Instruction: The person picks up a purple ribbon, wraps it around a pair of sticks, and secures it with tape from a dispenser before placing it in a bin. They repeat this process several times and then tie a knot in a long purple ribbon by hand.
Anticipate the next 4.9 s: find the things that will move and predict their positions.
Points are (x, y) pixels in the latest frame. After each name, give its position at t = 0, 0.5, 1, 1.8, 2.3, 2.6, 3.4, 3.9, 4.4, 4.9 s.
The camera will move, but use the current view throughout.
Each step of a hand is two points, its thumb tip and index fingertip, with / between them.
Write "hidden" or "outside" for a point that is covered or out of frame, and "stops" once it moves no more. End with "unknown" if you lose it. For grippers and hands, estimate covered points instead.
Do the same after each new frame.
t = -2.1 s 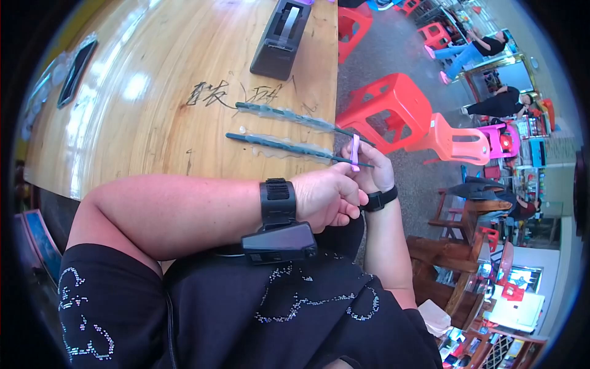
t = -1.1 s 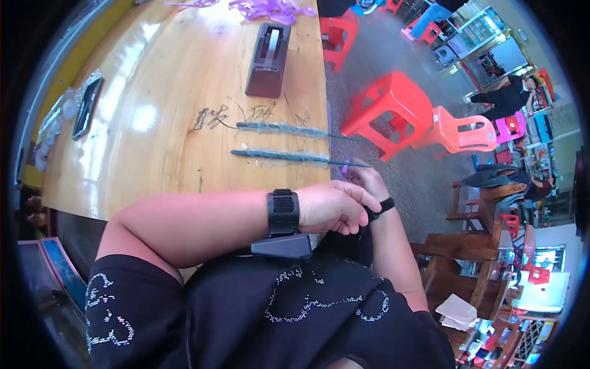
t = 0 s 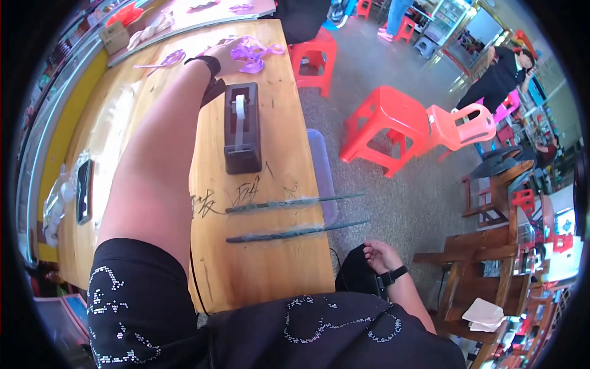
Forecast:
bunch of purple ribbons: (251, 54) (211, 77) (164, 206) stops
purple ribbon: hidden hidden hidden hidden hidden (110, 65) (436, 289) (409, 212) (351, 197) (350, 206)
left hand: (241, 63)/(241, 38) (195, 102)/(191, 103) (142, 152)/(140, 144) (146, 133)/(144, 133) (153, 139)/(152, 137) (95, 44)/(86, 45) (455, 249)/(445, 247) (369, 183)/(367, 170) (342, 182)/(345, 170) (340, 190)/(345, 185)
right hand: (373, 243)/(367, 243) (366, 239)/(359, 239) (369, 237)/(362, 238) (373, 241)/(367, 241) (373, 242)/(366, 241) (374, 241)/(367, 241) (446, 285)/(446, 258) (432, 232)/(422, 231) (363, 190)/(355, 191) (367, 205)/(349, 207)

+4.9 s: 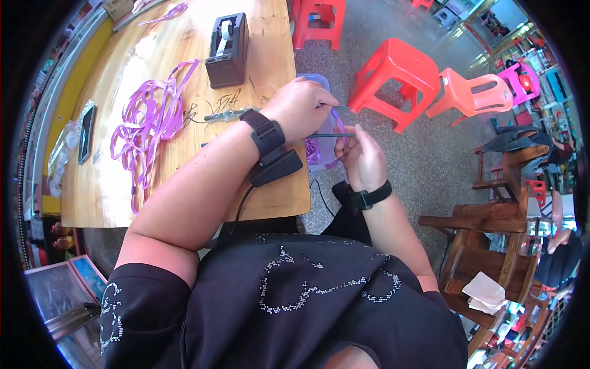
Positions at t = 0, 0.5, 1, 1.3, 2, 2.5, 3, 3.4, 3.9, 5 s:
purple ribbon: (339, 126) (330, 122) (335, 133) (334, 139) (333, 136) (330, 123) (333, 127) (335, 125) (335, 128) (340, 101)
left hand: (327, 106)/(333, 103) (325, 105)/(332, 102) (323, 105)/(334, 102) (326, 105)/(334, 101) (331, 104)/(334, 101) (330, 101)/(332, 98) (331, 106)/(330, 103) (330, 105)/(330, 103) (329, 104)/(332, 103) (345, 89)/(346, 94)
right hand: (359, 127)/(339, 129) (330, 128)/(326, 120) (339, 146)/(334, 152) (333, 161)/(332, 176) (340, 141)/(331, 139) (332, 129)/(326, 120) (333, 134)/(325, 132) (338, 137)/(326, 143) (337, 145)/(327, 153) (422, 107)/(411, 97)

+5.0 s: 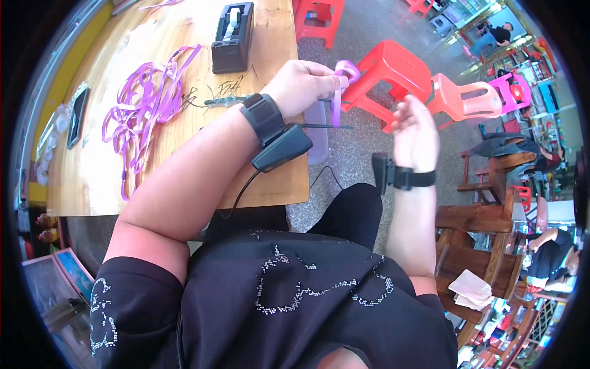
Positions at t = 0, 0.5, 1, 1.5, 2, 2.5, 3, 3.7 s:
purple ribbon: (338, 95) (338, 101) (333, 112) (333, 115) stops
left hand: (345, 83)/(345, 88) (337, 72)/(338, 76) (327, 95)/(325, 93) (329, 96)/(332, 96) (323, 97)/(326, 97) stops
right hand: (416, 106)/(406, 95) (335, 88)/(329, 90) (326, 88)/(327, 91) (323, 93)/(317, 92) (340, 107)/(329, 98) (329, 110)/(323, 109) (329, 126)/(323, 127) (331, 134)/(322, 137)

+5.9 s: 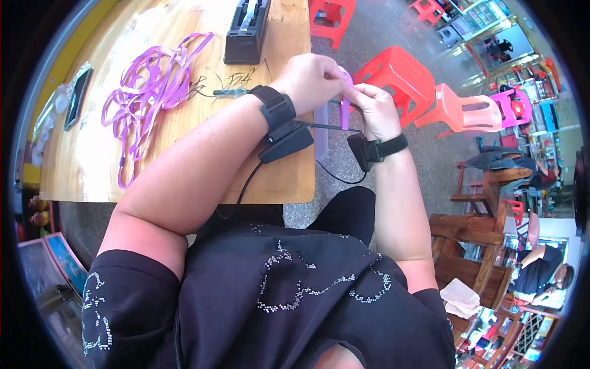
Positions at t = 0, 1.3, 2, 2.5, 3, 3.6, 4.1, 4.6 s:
purple ribbon: (346, 109) (343, 116) (343, 117) (343, 116) (343, 116) (343, 117) (340, 115) (338, 130)
left hand: (344, 82)/(342, 80) (332, 99)/(338, 101) (332, 99)/(338, 100) (332, 99)/(338, 100) (333, 97)/(338, 98) (349, 151)/(357, 143) (349, 153)/(351, 140) (355, 160)/(361, 147)
right hand: (346, 90)/(344, 91) (341, 110)/(337, 102) (336, 122)/(334, 117) (338, 133)/(335, 134) (345, 137)/(342, 140) (347, 134)/(343, 139) (344, 40)/(333, 40) (247, 23)/(252, 26)

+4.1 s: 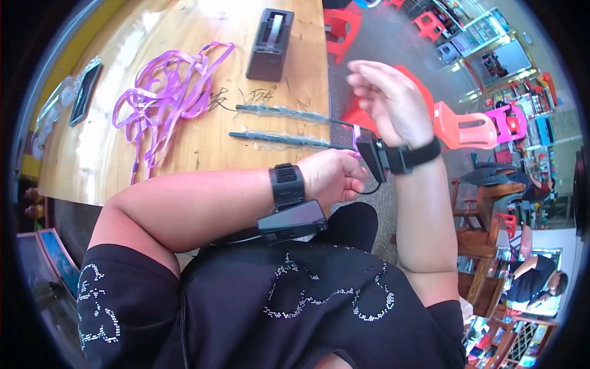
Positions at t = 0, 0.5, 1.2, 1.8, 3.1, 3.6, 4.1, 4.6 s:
purple ribbon: (357, 138) (353, 152) (355, 153) (357, 141) stops
piece of clear tape: hidden (276, 36) (279, 62) hidden hidden hidden hidden hidden
left hand: (363, 175)/(364, 162) (367, 181)/(373, 169) (368, 185)/(372, 172) (361, 185)/(365, 160) (360, 185)/(369, 164) stops
right hand: (368, 69)/(357, 68) (274, 39)/(278, 42) (278, 71)/(282, 75) (362, 124)/(353, 113) (371, 123)/(340, 137) (373, 132)/(361, 137) (362, 140)/(352, 142) (360, 138)/(349, 139)

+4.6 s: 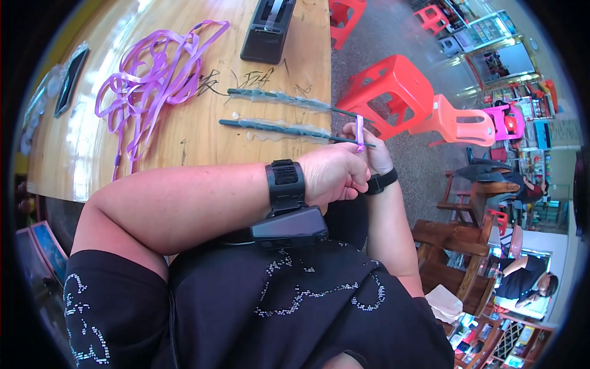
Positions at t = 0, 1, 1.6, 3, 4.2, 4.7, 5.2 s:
purple ribbon: (360, 133) (383, 147) hidden hidden hidden hidden hidden
purple ribbon: hidden hidden hidden outside (364, 117) (353, 140) (349, 127)
left hand: (363, 181)/(370, 158) (360, 190)/(373, 171) (354, 219)/(376, 219) (483, 90)/(492, 79) (347, 100)/(352, 95) (344, 108)/(354, 109) (344, 109)/(350, 109)
right hand: (360, 128)/(347, 128) (386, 130)/(378, 136) (341, 155)/(333, 149) (419, 192)/(403, 185) (368, 121)/(353, 124) (364, 142)/(349, 138) (348, 136)/(344, 127)

